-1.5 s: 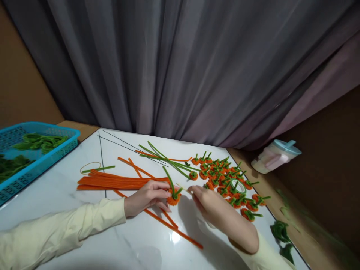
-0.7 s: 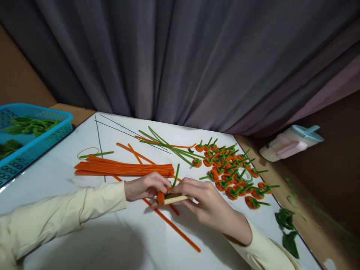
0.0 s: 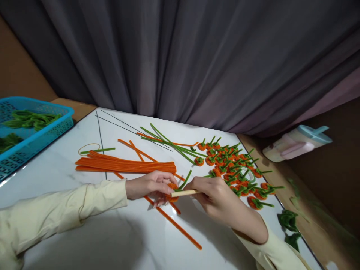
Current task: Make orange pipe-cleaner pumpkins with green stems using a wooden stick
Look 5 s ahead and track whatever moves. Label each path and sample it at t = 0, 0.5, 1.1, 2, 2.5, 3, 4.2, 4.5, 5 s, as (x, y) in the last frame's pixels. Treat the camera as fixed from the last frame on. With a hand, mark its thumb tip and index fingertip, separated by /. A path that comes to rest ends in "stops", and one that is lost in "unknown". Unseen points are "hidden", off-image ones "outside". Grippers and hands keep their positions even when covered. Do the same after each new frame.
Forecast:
orange pipe-cleaner pumpkin with green stem: (173, 193) (175, 194) (173, 198) (170, 188) (173, 187) (171, 192) (168, 179) (168, 181) (171, 180)
wooden stick: (184, 194) (198, 170) (191, 200) (183, 205) (185, 205) (184, 191) (197, 227) (204, 230) (206, 229)
left hand: (176, 192)/(176, 187) (173, 193)/(183, 190) (171, 196)/(180, 194) (174, 176)/(179, 181) (179, 192)/(182, 182) (178, 201)/(184, 196) (170, 185)/(171, 179) (170, 187)/(170, 182) (177, 187)/(174, 173)
right hand: (194, 189)/(184, 197) (197, 177)/(193, 184) (198, 197)/(191, 201) (185, 202)/(188, 206) (186, 202)/(192, 206) (184, 192)/(183, 201) (177, 183)/(165, 184) (177, 187)/(170, 174) (178, 188)/(174, 203)

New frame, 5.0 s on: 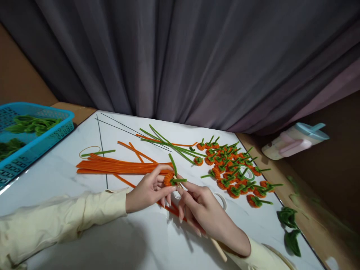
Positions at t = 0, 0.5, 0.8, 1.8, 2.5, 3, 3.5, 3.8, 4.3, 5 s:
orange pipe-cleaner pumpkin with green stem: (170, 180) (172, 180) (172, 181) (172, 183) (173, 180) (174, 210) (173, 218) (177, 206) (182, 200) (180, 198)
wooden stick: (204, 227) (211, 216) (208, 217) (212, 228) (191, 187) hidden hidden hidden hidden hidden
left hand: (176, 187)/(174, 173) (172, 180)/(176, 174) (171, 176)/(177, 172) (173, 179)/(172, 177) (172, 176)/(172, 175) (172, 201)/(179, 197) (177, 205)/(178, 199) (178, 195)/(167, 201) (183, 204)/(176, 207) (181, 197)/(181, 196)
right hand: (177, 188)/(173, 202) (182, 191)/(170, 185) (183, 191)/(171, 182) (184, 197)/(171, 182) (196, 193)/(185, 181) (194, 214)/(182, 201) (187, 219)/(179, 225) (184, 217)/(180, 214) (188, 210)/(184, 206) (184, 210)/(182, 206)

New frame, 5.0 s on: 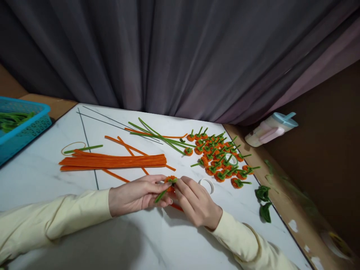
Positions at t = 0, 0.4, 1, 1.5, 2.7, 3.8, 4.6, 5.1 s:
orange pipe-cleaner pumpkin with green stem: (172, 184) (173, 184) (171, 179) (170, 174) (170, 172) (167, 181) (165, 186) (167, 190)
left hand: (172, 184)/(172, 183) (172, 185)/(169, 184) (171, 181)/(169, 181) (171, 176)/(169, 177) (165, 177)/(166, 180) (167, 172)/(157, 184) (163, 180)/(160, 188) (164, 184)/(161, 194)
right hand: (175, 195)/(173, 192) (185, 191)/(178, 189) (184, 190)/(176, 185) (187, 178)/(175, 181) (178, 187)/(169, 182) (178, 185)/(168, 179) (167, 180)/(169, 183) (167, 183)/(172, 187)

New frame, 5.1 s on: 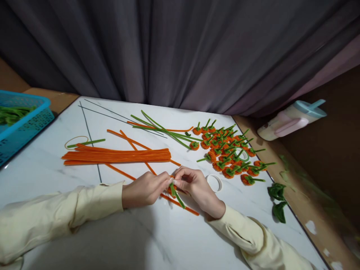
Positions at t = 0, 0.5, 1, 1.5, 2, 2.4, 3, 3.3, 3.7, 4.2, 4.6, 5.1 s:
orange pipe-cleaner pumpkin with green stem: (172, 187) (171, 175) (170, 175) (172, 171) (171, 175) (174, 175) (174, 176) (174, 178) (175, 176) (173, 172) (172, 175) (172, 180)
left hand: (168, 181)/(165, 191) (169, 167)/(157, 177) (171, 225)/(176, 217) (159, 210)/(193, 194) (159, 151)/(161, 158) (167, 173)/(162, 182) (168, 181)/(167, 187) (169, 182)/(166, 189) (169, 169)/(167, 175) (174, 167)/(178, 165) (175, 170)/(179, 173) (176, 172)/(177, 174)
right hand: (171, 180)/(177, 184) (174, 170)/(177, 174) (174, 171)/(176, 175) (176, 174)/(177, 176) (176, 172)/(178, 176) (178, 173)/(179, 178) (175, 174)/(180, 179) (175, 176)/(180, 181) (178, 171)/(182, 176) (179, 167)/(178, 167) (177, 172)/(174, 173) (175, 174)/(174, 179)

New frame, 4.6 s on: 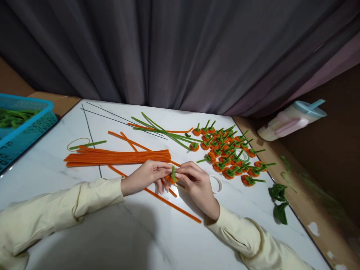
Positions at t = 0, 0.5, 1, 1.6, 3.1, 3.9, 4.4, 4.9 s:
orange pipe-cleaner pumpkin with green stem: (172, 176) (172, 181) (172, 179) (173, 182) (176, 191) (173, 180) (172, 175) (159, 147)
wooden stick: (182, 188) (182, 188) (182, 188) (182, 188) (182, 188) (182, 188) (193, 189) (199, 205)
left hand: (175, 170)/(179, 174) (176, 173)/(177, 175) (176, 173)/(178, 173) (175, 181)/(177, 180) (181, 185)/(179, 187) (178, 180)/(176, 174) (177, 179)/(170, 171) (164, 149)/(158, 144)
right hand: (177, 173)/(174, 174) (175, 175)/(174, 179) (177, 175)/(177, 174) (177, 173)/(178, 177) (192, 206)/(186, 211) (188, 193)/(179, 181) (198, 194)/(187, 181) (175, 166)/(167, 151)

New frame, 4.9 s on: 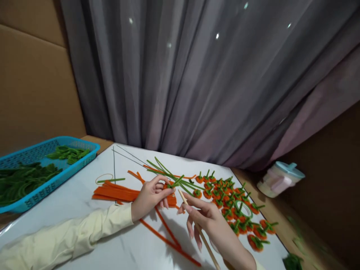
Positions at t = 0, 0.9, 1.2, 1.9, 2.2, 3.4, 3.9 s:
orange pipe-cleaner pumpkin with green stem: (170, 187) (172, 188) (172, 189) (173, 193) (173, 195) (174, 189) (174, 186)
wooden stick: (199, 229) (183, 201) (183, 201) (181, 198) (186, 200) (180, 190) (187, 194)
left hand: (175, 190)/(169, 186) (171, 195)/(174, 196) (171, 196)/(175, 196) (172, 195)/(176, 192) (171, 195)/(176, 192) (177, 189)/(180, 190) (178, 188)/(180, 191)
right hand: (183, 203)/(176, 192) (178, 199)/(171, 187) (180, 202)/(167, 192) (182, 208)/(169, 186) (179, 199)/(169, 185) (185, 203)/(171, 184) (183, 194)/(171, 186)

